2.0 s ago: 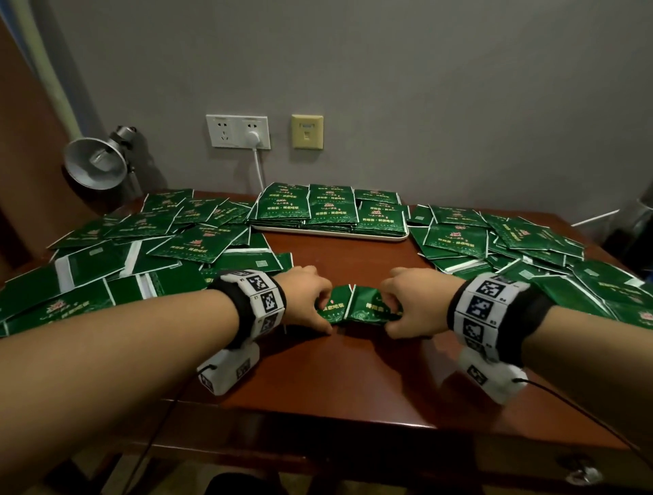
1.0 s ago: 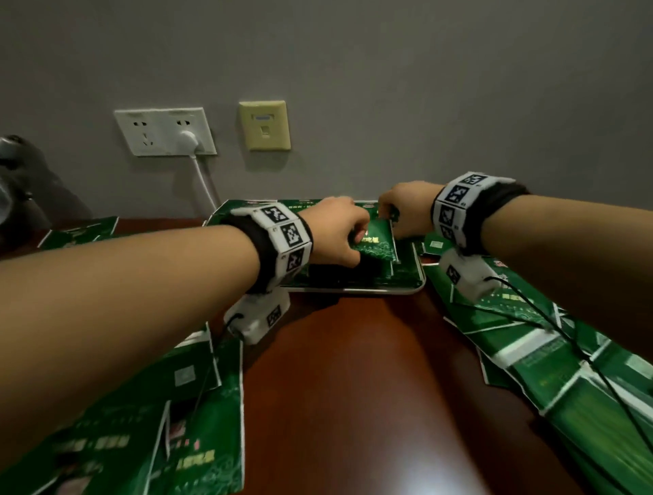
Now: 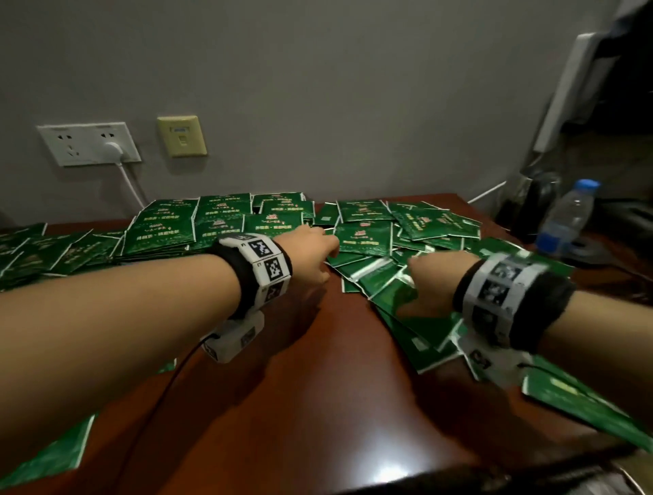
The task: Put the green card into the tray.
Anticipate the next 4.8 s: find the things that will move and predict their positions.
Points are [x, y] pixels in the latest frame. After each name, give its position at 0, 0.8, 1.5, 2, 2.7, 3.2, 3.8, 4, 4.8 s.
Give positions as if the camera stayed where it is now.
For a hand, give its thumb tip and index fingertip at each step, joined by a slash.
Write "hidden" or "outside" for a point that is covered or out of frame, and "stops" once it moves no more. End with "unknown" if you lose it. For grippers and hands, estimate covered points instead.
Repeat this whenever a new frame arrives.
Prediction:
green card packet: [420, 329] [321, 408] [281, 389] [256, 378] [248, 356] [225, 337] [225, 337] [223, 336] [206, 340]
green card packet: [393, 288] [287, 315] [287, 315] [287, 315] [271, 318] [275, 336] [273, 334] [279, 331] [292, 351]
left hand: [329, 270]/[334, 251] outside/[313, 408] [243, 372]/[243, 372] [234, 380]/[241, 347] [241, 400]/[230, 332] [212, 374]/[202, 332] [216, 373]/[206, 329] [214, 371]/[203, 327] [183, 380]/[186, 319]
right hand: [393, 312]/[420, 293] outside/[303, 421] [307, 365]/[299, 348] [264, 388]/[292, 362] [290, 367]/[292, 329] [321, 384]/[289, 342] [300, 338]/[299, 344] [300, 313]/[290, 312] [258, 357]/[292, 337]

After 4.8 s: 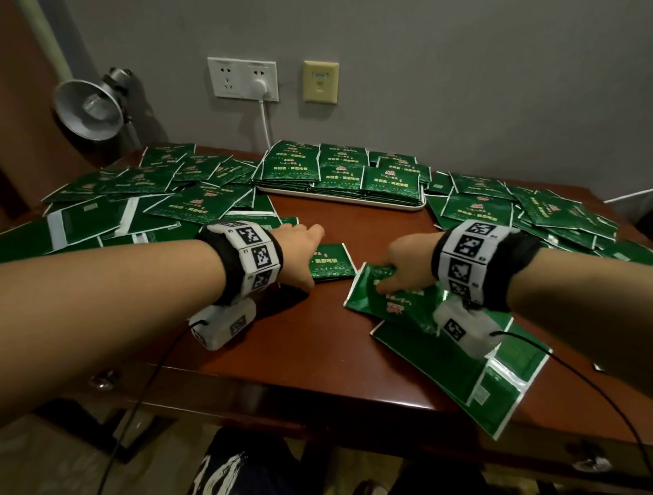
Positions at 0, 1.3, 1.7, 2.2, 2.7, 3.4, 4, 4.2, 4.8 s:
green card packet: [331, 262] [348, 226] [355, 135] [361, 145] [350, 157] stops
green card packet: [393, 295] [384, 231] [409, 135] [394, 159] [405, 167] stops
green card packet: [437, 352] [437, 352] [437, 352] [437, 352] [437, 352] [418, 356] [378, 244] [378, 251] [384, 264]
green card packet: [504, 380] [504, 380] [504, 380] [504, 380] [504, 380] [504, 380] [504, 380] [504, 380] [460, 351]
left hand: [310, 288]/[314, 242] [338, 245]/[337, 226] [345, 155]/[348, 134] [352, 158]/[359, 141] [364, 142]/[374, 129] [414, 171]/[428, 158] [381, 202]/[371, 160] [368, 227]/[356, 181] [378, 294]/[371, 270]
right hand: [375, 287]/[406, 280] [389, 246]/[397, 232] [408, 149]/[412, 137] [394, 168]/[396, 154] [405, 155]/[401, 147] [410, 329]/[387, 285] [382, 210]/[400, 221] [382, 217]/[390, 225] [445, 380]/[448, 321]

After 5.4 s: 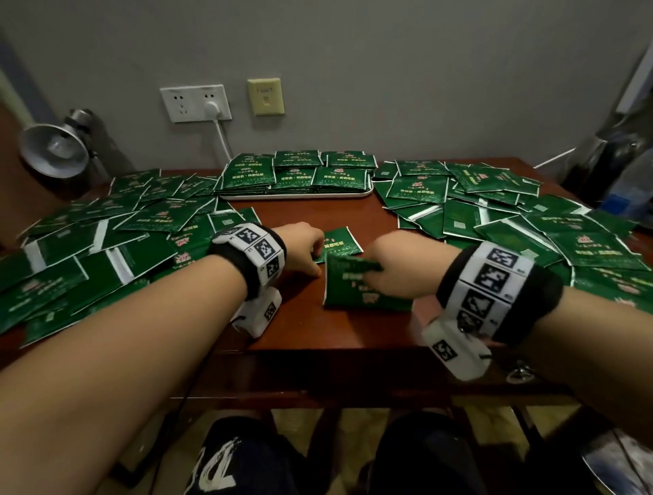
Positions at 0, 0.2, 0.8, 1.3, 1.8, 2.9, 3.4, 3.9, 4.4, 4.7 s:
green card packet: [340, 244] [335, 244] [332, 245] [330, 245] [334, 244] [317, 207] [301, 133] [296, 148] stops
green card packet: [362, 283] [390, 286] [392, 302] [372, 294] [360, 284] [363, 213] [344, 136] [340, 151] stops
left hand: [321, 274]/[316, 254] [324, 270]/[315, 235] [313, 265]/[319, 231] [308, 270]/[311, 235] [326, 263]/[325, 230] [314, 231]/[311, 204] [296, 155]/[295, 136] [302, 158]/[305, 140] [334, 179]/[342, 164] [352, 220]/[361, 204]
right hand: [368, 276]/[372, 274] [376, 267]/[395, 268] [359, 280]/[389, 280] [380, 266]/[403, 262] [366, 305]/[363, 276] [374, 221]/[373, 209] [350, 143]/[350, 136] [339, 148]/[340, 143] [395, 194]/[408, 180] [428, 244]/[449, 237]

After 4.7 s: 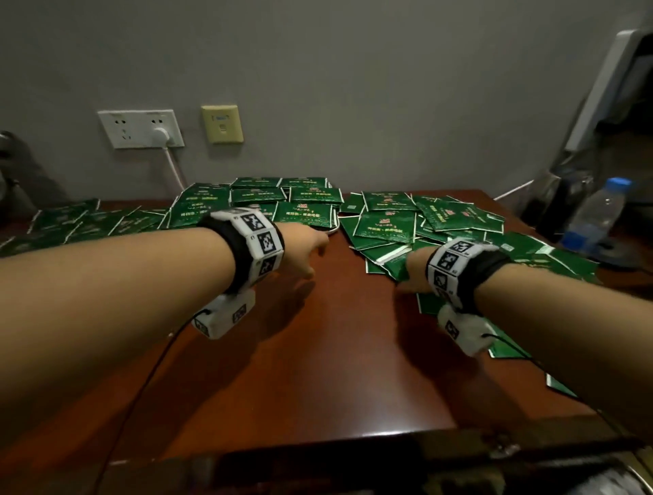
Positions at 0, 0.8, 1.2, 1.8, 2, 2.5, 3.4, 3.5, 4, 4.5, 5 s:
green card packet: [394, 259] [315, 290] [293, 276] [293, 333] [293, 333] [283, 386] [310, 332] [309, 325] [278, 314] [266, 326] [270, 320]
green card packet: hidden hidden [373, 276] [373, 276] [373, 276] [373, 276] [372, 272] [369, 270] [349, 285] [335, 328] [345, 333]
left hand: [316, 270]/[325, 249] [289, 303]/[300, 291] [272, 242]/[271, 242] [262, 296]/[263, 276] [266, 307]/[259, 303] [334, 327]/[303, 305] [284, 340]/[327, 304] [283, 334]/[323, 298] [257, 330]/[292, 285] [262, 342]/[274, 291] [270, 338]/[257, 317]
right hand: [399, 291]/[420, 282] [341, 270]/[314, 273] [332, 218]/[312, 212] [321, 277]/[318, 270] [332, 313]/[344, 300] [421, 287]/[433, 281] [394, 290]/[398, 273] [390, 281]/[390, 272] [344, 267]/[338, 264] [345, 301]/[347, 290] [323, 345]/[366, 313]

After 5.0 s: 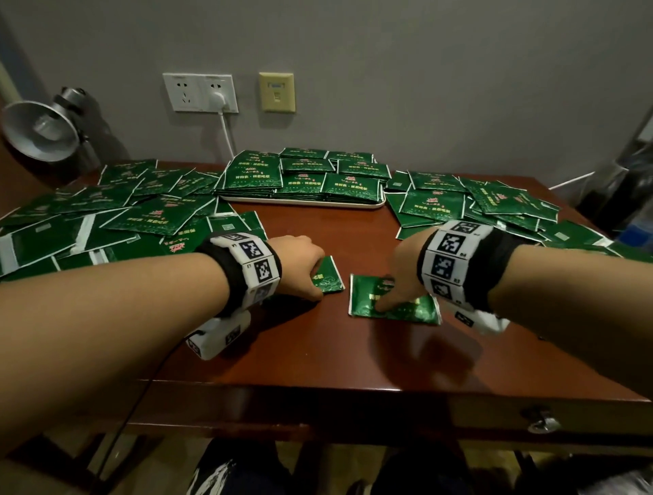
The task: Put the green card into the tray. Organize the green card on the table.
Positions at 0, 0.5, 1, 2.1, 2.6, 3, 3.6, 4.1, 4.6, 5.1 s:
green card packet: [326, 276] [328, 276] [313, 238] [311, 179] [294, 175] stops
green card packet: [392, 299] [390, 295] [387, 285] [341, 182] [352, 180] stops
green card packet: hidden hidden hidden hidden hidden hidden [503, 243] [397, 257] [401, 260] [383, 283]
green card packet: hidden hidden hidden hidden hidden hidden [437, 233] [437, 233] [425, 233] [397, 228]
left hand: [320, 296]/[309, 274] [318, 297]/[308, 278] [305, 262]/[295, 244] [303, 186]/[306, 180] [303, 200]/[310, 184] [323, 286]/[320, 254] [342, 294]/[334, 243] [341, 297]/[333, 245] [353, 295]/[328, 255] [357, 271]/[347, 247]
right hand: [371, 307]/[415, 281] [391, 317]/[388, 289] [392, 293]/[385, 271] [344, 196]/[344, 176] [344, 217]/[350, 192] [396, 272]/[420, 253] [422, 290]/[438, 261] [415, 276]/[413, 245] [420, 247]/[439, 238] [408, 280]/[414, 259]

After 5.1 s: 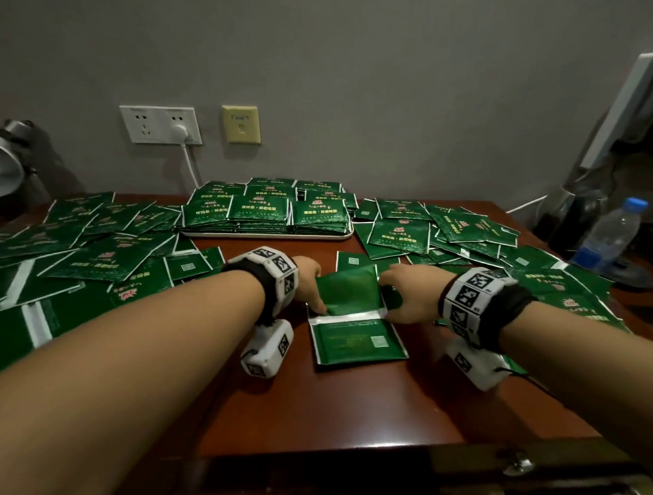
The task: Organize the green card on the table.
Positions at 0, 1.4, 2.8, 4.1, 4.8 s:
green card packet: [353, 317] [285, 322] [289, 315] [211, 196] [208, 185]
green card packet: [363, 262] [343, 345] [326, 363] [296, 272] [227, 175]
left hand: [325, 309]/[315, 283] [276, 347]/[275, 296] [278, 346]/[265, 326] [206, 222]/[203, 193] [216, 182]/[225, 169]
right hand: [377, 316]/[382, 292] [351, 346]/[377, 346] [342, 392]/[338, 353] [317, 293]/[305, 267] [240, 189]/[238, 176]

